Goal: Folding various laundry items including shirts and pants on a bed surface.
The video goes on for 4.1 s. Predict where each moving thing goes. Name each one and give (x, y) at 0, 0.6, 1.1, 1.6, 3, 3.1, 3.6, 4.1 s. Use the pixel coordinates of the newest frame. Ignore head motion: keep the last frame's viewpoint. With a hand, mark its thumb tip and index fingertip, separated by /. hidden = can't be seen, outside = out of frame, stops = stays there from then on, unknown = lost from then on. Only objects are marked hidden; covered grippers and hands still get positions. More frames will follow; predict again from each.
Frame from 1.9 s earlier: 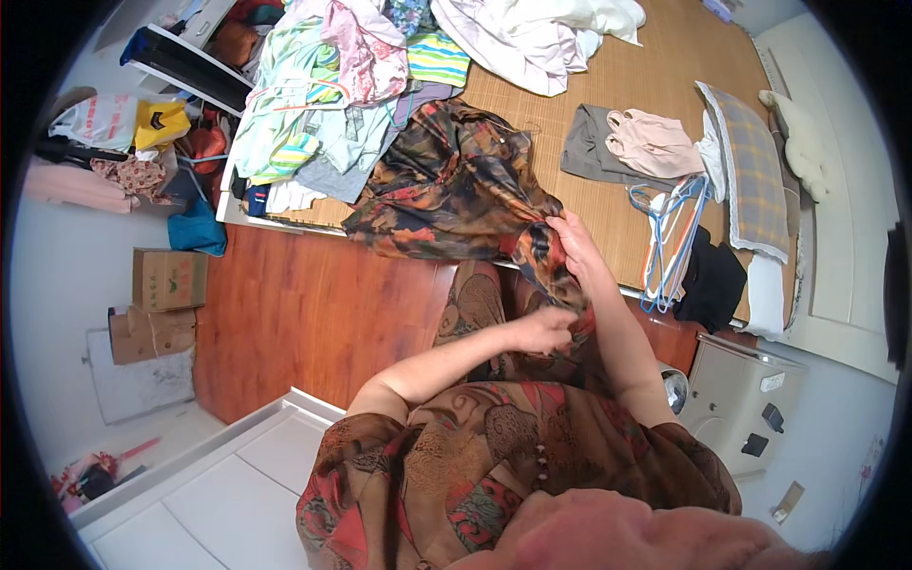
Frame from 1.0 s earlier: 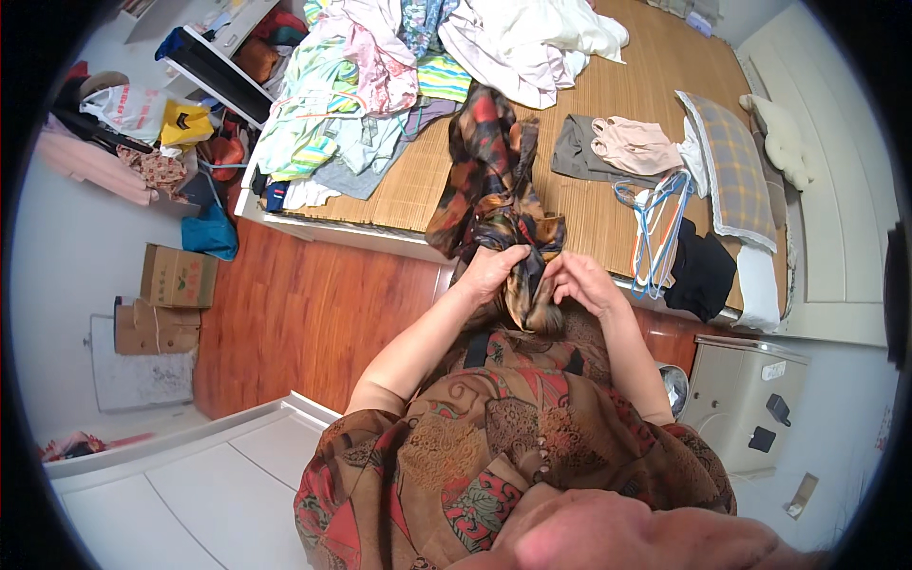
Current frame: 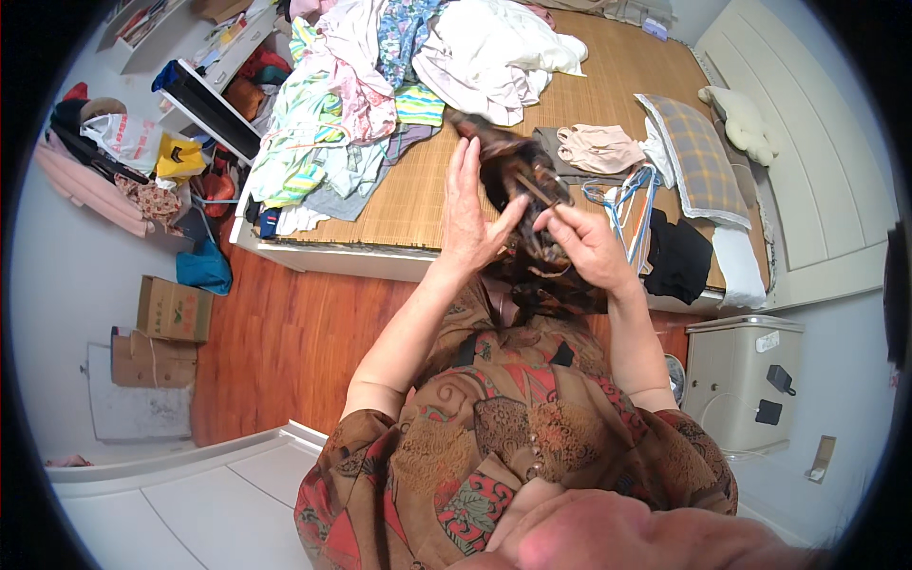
dark floral patterned shirt: (530, 214) (515, 256) (507, 263) (517, 268) (517, 261) (518, 259) (515, 251) (522, 255)
tan wire hanger: (549, 211) (543, 247) (539, 250) (540, 261) (531, 246) (528, 243) stops
left hand: (514, 195)/(476, 144) (473, 204)/(457, 174) (452, 202)/(448, 191) (461, 210)/(461, 200) (467, 234)/(479, 217) (450, 208)/(461, 189) (434, 202)/(438, 188) (449, 212)/(449, 196)
right hand: (550, 223)/(541, 231) (552, 244)/(547, 247) (550, 248)/(544, 248) (546, 236)/(544, 239) (544, 226)/(540, 223) (540, 231)/(537, 228) (544, 236)/(544, 230) (552, 223)/(550, 225)

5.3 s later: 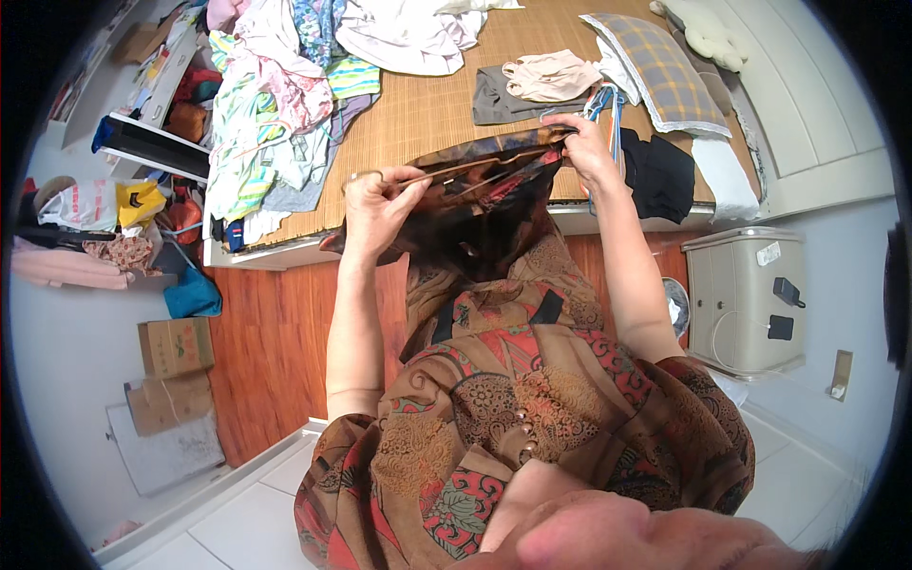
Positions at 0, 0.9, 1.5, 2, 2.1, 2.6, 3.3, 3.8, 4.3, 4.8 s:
dark floral patterned shirt: (473, 202) (469, 133) (487, 145) (469, 166) (474, 163) (480, 149) (465, 176) (470, 176) (450, 185) (447, 197)
tan wire hanger: (435, 182) (348, 185) (401, 155) (406, 107) (425, 102) stops
left hand: (422, 186)/(413, 175) (285, 165)/(313, 165) (450, 139)/(437, 125) (400, 82)/(391, 73) (420, 80)/(402, 72) (426, 149)/(430, 132) (354, 118)/(371, 119) (345, 143)/(368, 145) (332, 134)/(352, 132) (390, 135)/(415, 142)
right hand: (564, 144)/(542, 121) (540, 51)/(525, 33) (557, 88)/(543, 72) (532, 100)/(518, 83) (538, 100)/(524, 84) (561, 86)/(555, 69) (568, 170)/(544, 139) (602, 133)/(583, 123) (549, 164)/(535, 162) (472, 174)/(471, 188)

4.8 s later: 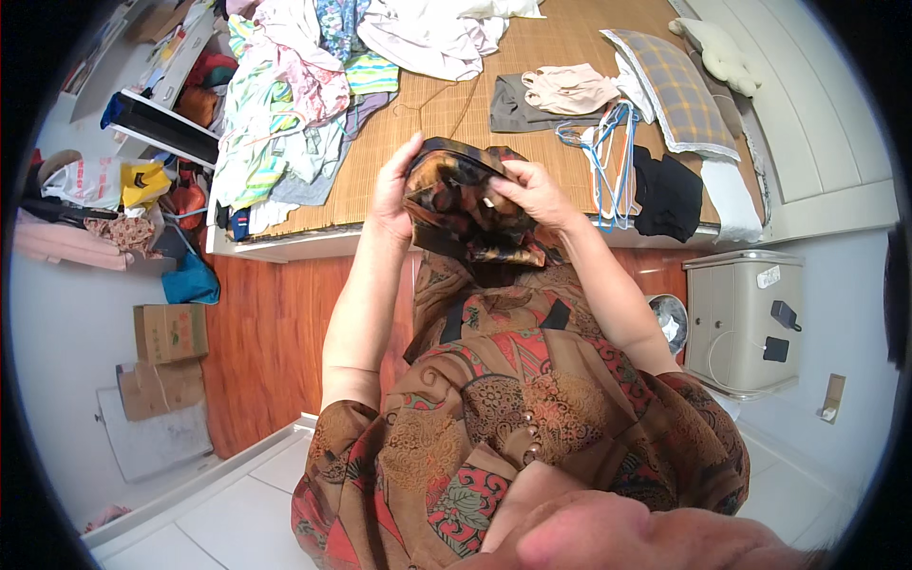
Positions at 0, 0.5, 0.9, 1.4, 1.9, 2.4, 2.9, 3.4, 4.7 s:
dark floral patterned shirt: (467, 202) (482, 217) (475, 218) (493, 220) (475, 216) (446, 126) (467, 136) (448, 151) (426, 182)
left hand: (415, 136)/(441, 145) (427, 177)/(434, 180) (404, 161)/(420, 164) (440, 194)/(465, 210) (449, 152)/(468, 154) (352, 16)/(381, 13) (393, 32)/(420, 32) (341, 49)/(359, 50) (334, 86)/(358, 71)
right hand: (492, 182)/(489, 195) (529, 150)/(512, 157) (501, 176)/(493, 195) (503, 156)/(493, 162) (477, 204)/(482, 164) (499, 193)/(491, 180) (473, 225)/(493, 184) (516, 185)/(508, 182) (525, 242)/(521, 233)

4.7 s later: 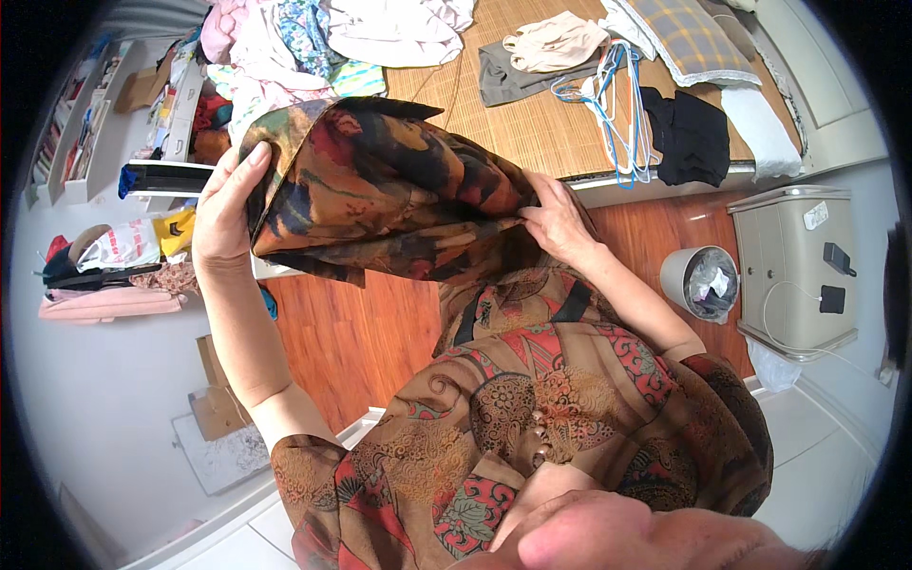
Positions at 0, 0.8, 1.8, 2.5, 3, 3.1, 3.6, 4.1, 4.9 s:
dark floral patterned shirt: (392, 192) (440, 114) (454, 185) (418, 92) (463, 138) (464, 136) (450, 137) (444, 132) (455, 135)
left hand: (254, 153)/(275, 125) (239, 101)/(243, 89) (300, 187)/(312, 184) (303, 187)/(311, 181) (393, 240)/(394, 234) (394, 236)/(394, 229) (448, 210)/(441, 191) (449, 207)/(443, 194) (415, 193)/(407, 183)
right hand: (531, 219)/(525, 211) (613, 65)/(611, 59) (582, 106)/(570, 96) (562, 62)/(555, 57) (562, 150)/(558, 147) (560, 149)/(556, 144) (501, 140)/(499, 130) (441, 202)/(432, 195) (462, 159)/(470, 158)

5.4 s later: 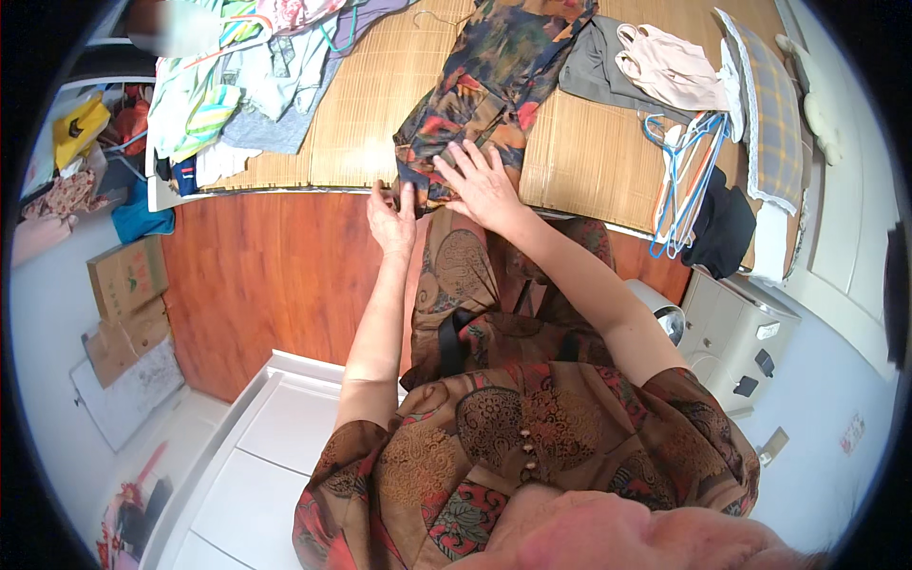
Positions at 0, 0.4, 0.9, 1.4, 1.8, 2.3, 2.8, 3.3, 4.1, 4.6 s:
dark floral patterned shirt: (487, 97) (488, 96) (488, 97) (485, 102) (488, 83) (504, 70) (510, 75) (511, 96) (516, 65) (561, 88)
tan wire hanger: (467, 28) (467, 28) (467, 28) (467, 28) (467, 28) (467, 28) (467, 28) (467, 28) (473, 102) (460, 93)
left hand: (410, 187)/(373, 179) (430, 195)/(402, 186) (416, 190)/(393, 189) (412, 183)/(419, 182) (401, 98)/(421, 94) (452, 128)/(463, 95) (461, 138)/(469, 126) (470, 97)/(466, 90) (475, 142)/(443, 111) (427, 141)/(418, 135)
right hand: (453, 201)/(441, 157) (467, 194)/(445, 156) (458, 182)/(444, 159) (461, 198)/(442, 149) (460, 128)/(450, 121) (502, 137)/(511, 108) (527, 152)/(514, 136) (558, 107)/(549, 95) (529, 94)/(513, 70) (609, 90)/(603, 86)

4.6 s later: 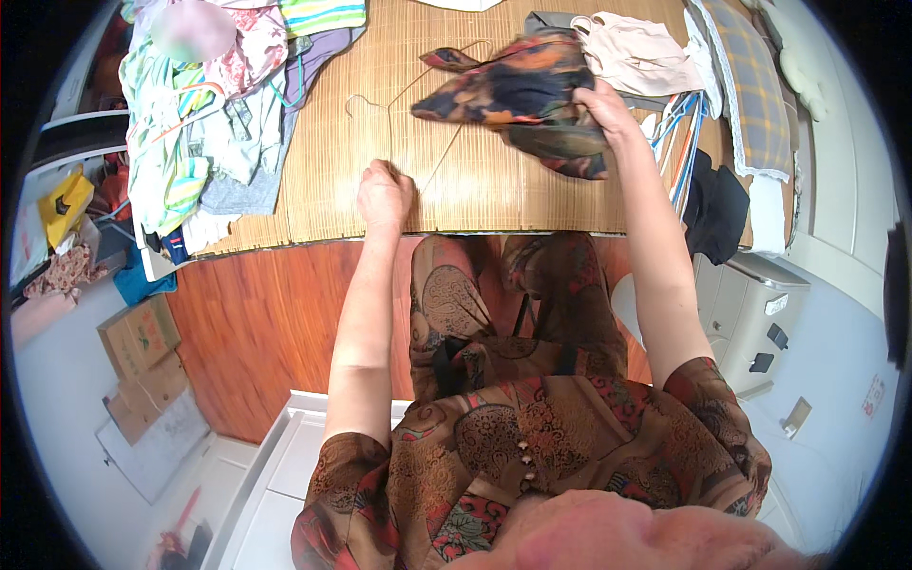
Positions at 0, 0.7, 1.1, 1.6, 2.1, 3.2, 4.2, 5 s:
dark floral patterned shirt: (524, 100) (485, 121) stops
tan wire hanger: (425, 121) (349, 212) (465, 175) (610, 166) (614, 216) (680, 157) (673, 167) (673, 167)
green wire hanger: (289, 83) (289, 83) (289, 83) (289, 83) (289, 83) (289, 83) (290, 76) (333, 115)
pale mint patterned garment: (244, 137) (244, 137) (244, 137) (244, 137) (244, 137) (244, 137) (243, 137) (268, 120)
left hand: (399, 177)/(389, 173) (336, 220)/(342, 214) (430, 211)/(443, 207) (551, 217)/(554, 210) (597, 193)/(631, 216) (610, 246)/(608, 231) (329, 114)/(301, 98) (381, 195)/(377, 208)
right hand: (574, 93)/(568, 90) (478, 143)/(480, 116) (515, 189)/(495, 186) (615, 230)/(591, 215) (648, 254)/(643, 238) (691, 198)/(696, 187) (465, 172)/(476, 152) (469, 171)/(473, 150)

